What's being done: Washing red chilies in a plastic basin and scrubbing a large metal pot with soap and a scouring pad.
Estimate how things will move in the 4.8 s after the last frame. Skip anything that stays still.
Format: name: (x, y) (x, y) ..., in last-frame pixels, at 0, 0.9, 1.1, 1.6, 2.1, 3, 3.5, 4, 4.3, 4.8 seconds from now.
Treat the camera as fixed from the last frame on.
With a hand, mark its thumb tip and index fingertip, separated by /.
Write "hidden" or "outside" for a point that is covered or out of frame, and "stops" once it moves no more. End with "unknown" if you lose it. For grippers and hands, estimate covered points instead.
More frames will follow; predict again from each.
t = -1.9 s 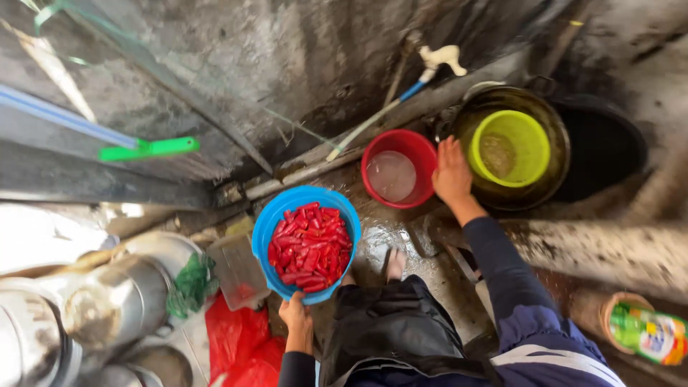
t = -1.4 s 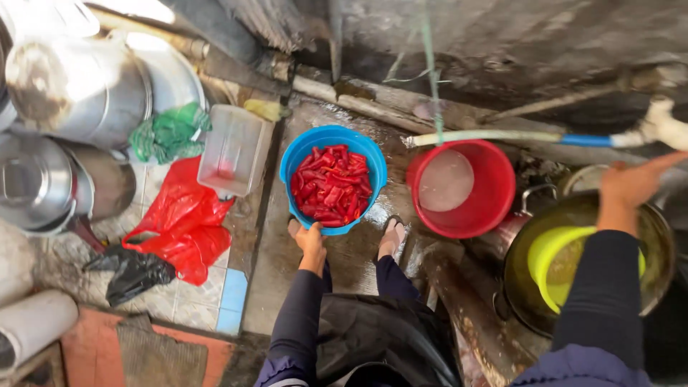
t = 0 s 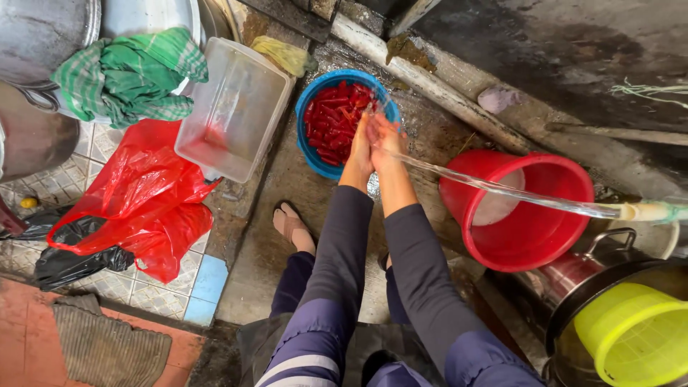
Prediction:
blue plastic basin: (346, 125) (346, 125) (346, 125) (339, 143) (317, 189) stops
pile of red chilies: (338, 123) (338, 123) (338, 123) (328, 143) (320, 153) (320, 174) (324, 187) (324, 177) (321, 166) (330, 148)
left hand: (369, 113)/(385, 116) (361, 140)/(358, 134) (342, 161)/(331, 152) (307, 154)/(301, 148) (312, 141)/(291, 137) (303, 132)/(302, 131) (310, 132)/(311, 128) (331, 131)/(320, 117) (344, 115)/(342, 105) (354, 105)/(357, 97)
right hand: (369, 131)/(362, 142) (355, 151)/(357, 154) (359, 139)/(362, 138) (326, 125)/(344, 108) (346, 108)/(355, 102) (340, 134)/(343, 113) (323, 139)/(332, 122) (346, 138)/(338, 112) (355, 139)/(348, 126) (340, 148)/(342, 130)

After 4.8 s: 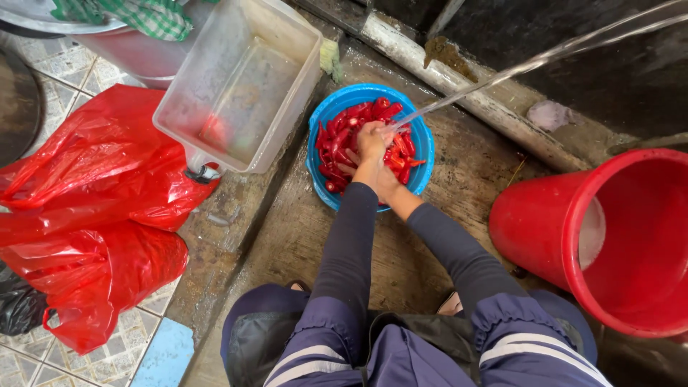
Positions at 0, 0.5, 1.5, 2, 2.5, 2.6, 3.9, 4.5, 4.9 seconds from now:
pile of red chilies: (363, 144) (355, 158) (363, 156) (371, 160) (368, 164) (364, 163) (362, 166) (367, 165) (365, 170)
left hand: (378, 129)/(382, 122) (370, 118)/(371, 113) (319, 167)/(314, 155) (330, 164)/(320, 150) (344, 142)/(337, 155) (349, 144)/(339, 148) (355, 152)/(334, 154) (373, 169)/(357, 143) (339, 154)/(336, 163)
right hand: (361, 170)/(365, 152) (389, 139)/(384, 139) (347, 129)/(359, 115) (371, 166)/(376, 157) (370, 142)/(375, 143) (365, 144)/(368, 145) (367, 152)/(367, 149) (400, 148)/(383, 141) (366, 156)/(372, 147)

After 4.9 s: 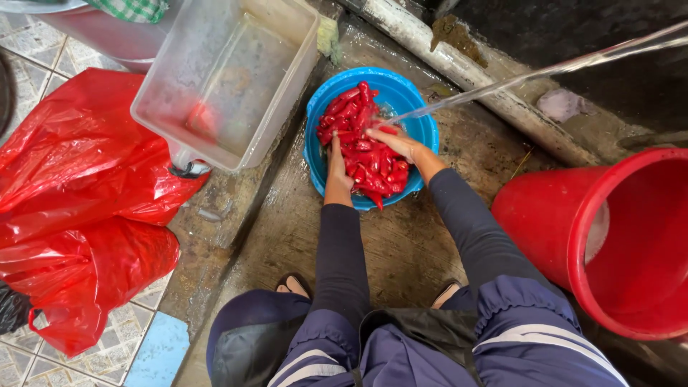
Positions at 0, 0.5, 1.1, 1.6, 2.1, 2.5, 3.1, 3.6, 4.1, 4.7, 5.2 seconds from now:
blue plastic basin: (371, 138) (371, 138) (371, 138) (371, 138) (371, 138) (371, 138) (371, 138) (371, 138) (371, 138) (375, 105) (373, 105)
pile of red chilies: (362, 144) (365, 145) (357, 131) (351, 138) (359, 132) (354, 148) (355, 140) (344, 119) (338, 118) (347, 112) (348, 111)
left hand: (334, 126)/(333, 137) (364, 130)/(343, 116) (333, 122)/(334, 130) (357, 122)/(333, 115) (343, 111)/(339, 122) (331, 127)/(330, 137) (347, 109)/(351, 108) (358, 63)/(369, 59) (304, 138)/(277, 140) (334, 140)/(327, 133) (343, 134)/(334, 130)
right hand: (363, 128)/(370, 120) (372, 139)/(372, 121) (381, 113)/(387, 101) (367, 118)/(368, 104) (387, 117)/(381, 108) (348, 139)/(362, 123) (386, 134)/(363, 115) (374, 92)/(367, 86) (355, 91)/(361, 75) (383, 89)/(382, 76) (388, 88)/(384, 75)

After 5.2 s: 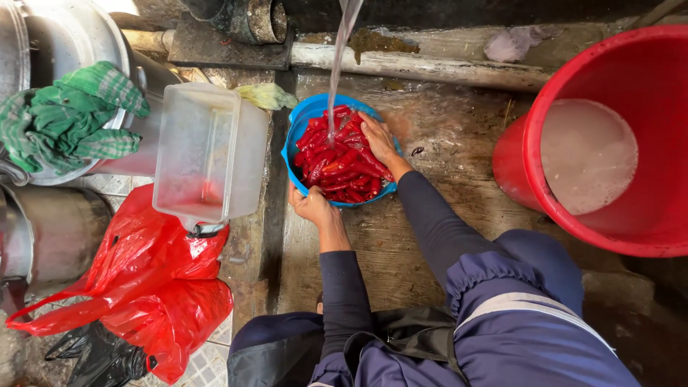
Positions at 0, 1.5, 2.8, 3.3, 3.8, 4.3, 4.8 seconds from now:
blue plastic basin: (341, 151) (336, 153) (328, 163) (328, 163) (327, 145) (336, 150) (315, 157)
pile of red chilies: (338, 157) (340, 159) (336, 174) (329, 164) (324, 148) (336, 153) (316, 173)
left hand: (322, 186)/(313, 187) (332, 188)/(323, 195) (336, 141)/(334, 139) (302, 148)/(317, 147) (301, 192)/(293, 191) (305, 190)/(301, 193) (319, 126)/(321, 121)
right hand: (363, 122)/(358, 112) (365, 122)/(355, 117) (366, 111)/(353, 108) (355, 95)/(352, 86) (335, 171)/(320, 162) (303, 175)/(301, 160) (332, 137)/(322, 129)

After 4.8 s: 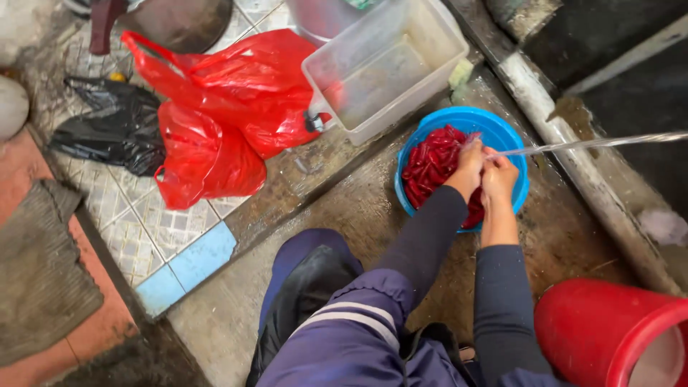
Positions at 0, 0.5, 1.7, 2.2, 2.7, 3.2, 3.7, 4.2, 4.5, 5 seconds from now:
blue plastic basin: (461, 169) (461, 169) (472, 171) (461, 166) (460, 157) (474, 163) (482, 168) (476, 164) (469, 167) (469, 167)
pile of red chilies: (440, 172) (444, 163) (457, 177) (455, 174) (454, 170) (474, 175) (471, 173) (462, 163) (458, 163) (447, 161)
left hand: (473, 140)/(476, 139) (406, 155)/(387, 145) (426, 183)/(417, 179) (437, 181)/(430, 183) (454, 180)/(451, 186) (433, 176)/(426, 150) (430, 178)/(421, 173) (420, 168)/(412, 175) (450, 144)/(448, 139) (469, 134)/(462, 131)
right hand: (485, 163)/(485, 149) (461, 156)/(464, 161) (508, 172)/(503, 164) (508, 171)/(497, 157) (498, 165)/(487, 152) (506, 159)/(510, 150) (464, 155)/(476, 138) (468, 148)/(475, 151) (474, 151)/(473, 138) (484, 153)/(482, 147)

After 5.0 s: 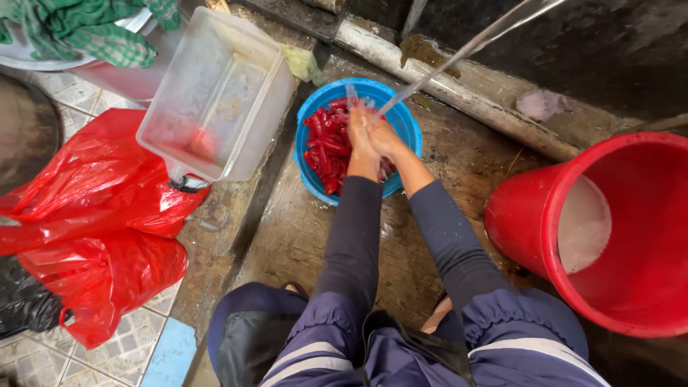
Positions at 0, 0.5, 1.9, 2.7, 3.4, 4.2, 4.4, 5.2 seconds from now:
blue plastic basin: (358, 141) (358, 141) (370, 151) (351, 143) (384, 143) (365, 148) (365, 148) (379, 154)
pile of red chilies: (340, 145) (353, 146) (368, 158) (353, 152) (384, 148) (361, 156) (360, 156) (372, 168)
left hand: (347, 107)/(341, 107) (322, 177)/(302, 181) (348, 186)/(339, 196) (360, 177)/(353, 192) (349, 180)/(335, 175) (359, 115)/(368, 113) (347, 119)/(363, 126) (345, 194)/(334, 187)
right hand: (364, 121)/(361, 114) (359, 155)/(361, 138) (411, 139)/(398, 130) (380, 129)/(371, 123) (379, 128)/(384, 114) (402, 150)/(402, 148) (376, 164)/(376, 161) (385, 151)/(381, 145)

